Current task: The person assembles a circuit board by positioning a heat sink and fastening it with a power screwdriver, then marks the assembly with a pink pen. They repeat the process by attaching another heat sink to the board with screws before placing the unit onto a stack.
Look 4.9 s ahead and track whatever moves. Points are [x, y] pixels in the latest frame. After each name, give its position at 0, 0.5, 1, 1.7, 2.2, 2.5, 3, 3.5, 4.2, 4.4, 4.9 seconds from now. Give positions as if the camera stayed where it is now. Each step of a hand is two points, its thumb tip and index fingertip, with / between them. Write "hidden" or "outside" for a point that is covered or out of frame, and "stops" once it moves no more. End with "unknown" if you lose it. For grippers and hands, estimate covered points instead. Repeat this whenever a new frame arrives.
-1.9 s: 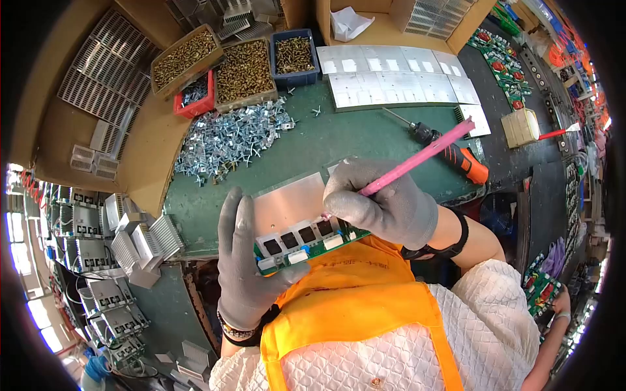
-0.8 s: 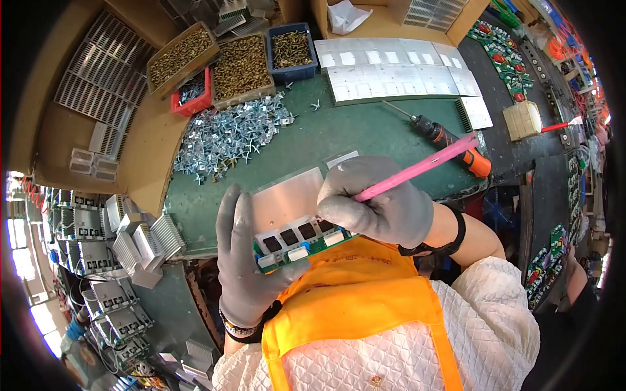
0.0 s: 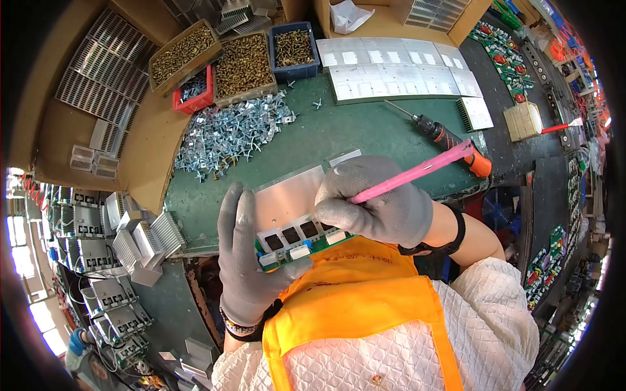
green circuit board with heat sinks: [302, 218] [300, 218] [297, 218] [282, 221] [282, 221] [282, 221] [310, 220] [316, 215] [293, 183] [306, 172] [315, 173]
pink pen-like tool: [404, 176] [405, 178] [403, 179] [369, 187] [370, 188] [373, 191] [403, 160] [339, 122] stops
orange and black power screwdriver: [452, 145] [452, 145] [452, 145] [452, 145] [452, 145] [452, 145] [452, 145] [452, 145] [446, 147] [440, 156] [491, 206]
right hand: [323, 213]/[331, 214] [322, 215]/[332, 212] [313, 216]/[317, 220] [280, 230]/[292, 227] [284, 233]/[288, 230] [281, 237]/[291, 231] [328, 171]/[317, 164] [346, 108]/[333, 97] [460, 173]/[472, 144] [449, 188]/[458, 158] [512, 222]/[467, 195]

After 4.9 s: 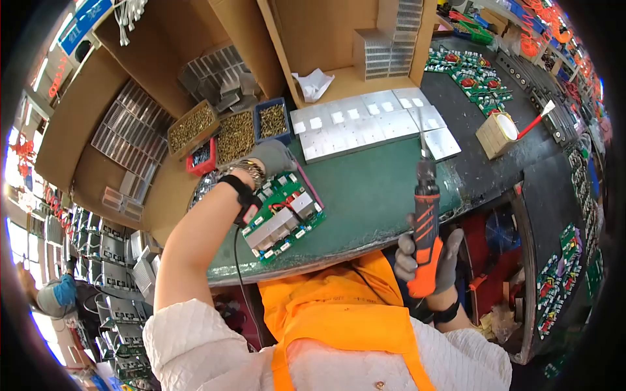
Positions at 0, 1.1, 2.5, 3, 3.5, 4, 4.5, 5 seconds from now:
orange and black power screwdriver: [425, 220] [342, 292] [358, 289] [347, 288] [345, 285] stops
left hand: [293, 167]/[287, 162] [266, 237]/[265, 224] [291, 230]/[275, 206] [272, 234]/[274, 205] [282, 239]/[275, 206] [281, 234]/[274, 204] stops
right hand: [462, 231]/[408, 216] [355, 333]/[344, 277] [364, 322]/[361, 286] [353, 323]/[348, 287] [351, 321]/[346, 287] [352, 322]/[344, 290] [351, 323]/[342, 291] [347, 322]/[341, 293]

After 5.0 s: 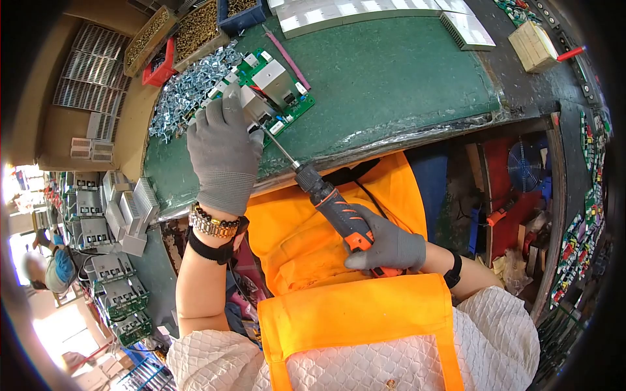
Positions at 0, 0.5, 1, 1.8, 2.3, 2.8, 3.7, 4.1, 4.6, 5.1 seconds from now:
green circuit board with heat sinks: [258, 95] [259, 95] [261, 96] [227, 115] [227, 115] [227, 115] [227, 115] [227, 115] [227, 115] [241, 112]
orange and black power screwdriver: [338, 210] [339, 210] [334, 210] [351, 220] [352, 226] [349, 233] [316, 235] [322, 243] [330, 246] [323, 228]
left hand: [250, 132]/[231, 86] [237, 129]/[235, 83] [237, 126]/[234, 87] [203, 75]/[206, 66] [215, 68]/[213, 70] [214, 70]/[217, 69] [174, 128]/[192, 127] [183, 144]/[190, 144] [213, 157]/[216, 149] [231, 166]/[207, 115]
right hand: [347, 266]/[339, 217] [360, 267]/[342, 224] [348, 267]/[338, 218] [362, 279]/[355, 225] [356, 287]/[355, 228] [350, 296]/[352, 231] [326, 315]/[327, 227] [334, 317]/[333, 232] [332, 314]/[339, 242] [329, 283]/[334, 220]

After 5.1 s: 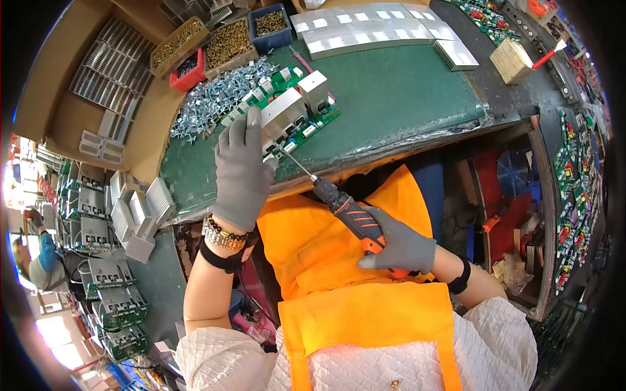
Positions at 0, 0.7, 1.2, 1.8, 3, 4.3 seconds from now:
orange and black power screwdriver: [352, 217] [349, 218] [343, 219] [342, 219] [341, 218] [401, 196]
right hand: [362, 266]/[359, 212] [357, 265]/[355, 213] [353, 271]/[347, 226] [351, 269]/[346, 231] [352, 270]/[345, 231] [415, 257]/[400, 204]

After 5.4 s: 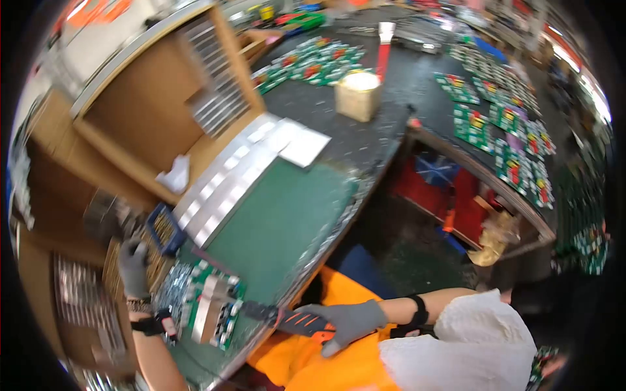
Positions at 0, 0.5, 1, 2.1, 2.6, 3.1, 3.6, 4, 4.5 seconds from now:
orange and black power screwdriver: [291, 321] [280, 344] [284, 356] [282, 341] [275, 346] [309, 324] [308, 312] [309, 316] [305, 318]
left hand: [142, 246]/[143, 244] [177, 333]/[185, 329] [192, 353]/[198, 347] [139, 304]/[138, 297] [173, 326]/[163, 316] [191, 322]/[180, 308] [233, 298]/[199, 281] [226, 295]/[200, 280] [225, 296]/[201, 280]
right hand: [327, 359]/[293, 320] [311, 376]/[283, 336] [314, 385]/[291, 349] [313, 377]/[289, 336] [305, 382]/[280, 340] [333, 360]/[313, 320] [330, 342]/[313, 308] [334, 343]/[316, 323] [326, 348]/[313, 325]

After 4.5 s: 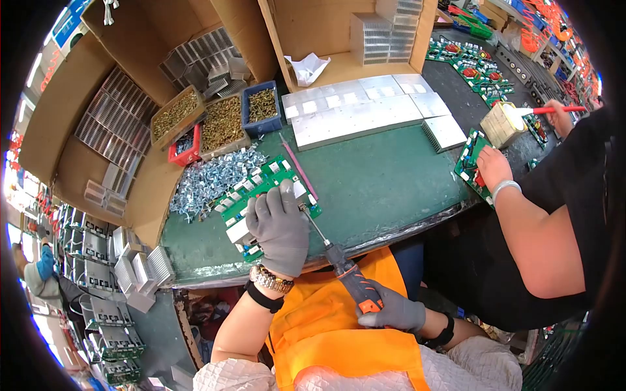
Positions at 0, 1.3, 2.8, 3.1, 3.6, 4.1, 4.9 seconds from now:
green circuit board with heat sinks: [264, 205] [231, 261] [279, 213] stops
orange and black power screwdriver: [356, 282] [376, 281] [363, 257] [326, 255] [352, 260] [357, 245] [357, 241]
small aluminium heat sink: [114, 204] [114, 204] [114, 204] [114, 204] [114, 204] [114, 204] [116, 176]
left hand: [295, 211]/[287, 181] [206, 298]/[194, 285] [203, 109]/[210, 110] [204, 119]/[220, 137] [238, 126]/[247, 143] [206, 157]/[215, 140] [111, 171]/[108, 164]
right hand: [359, 323]/[354, 292] [382, 323]/[373, 289] [366, 317]/[362, 255] [337, 327]/[330, 241] [362, 337]/[343, 256] [373, 295]/[352, 250] [371, 270]/[356, 257]

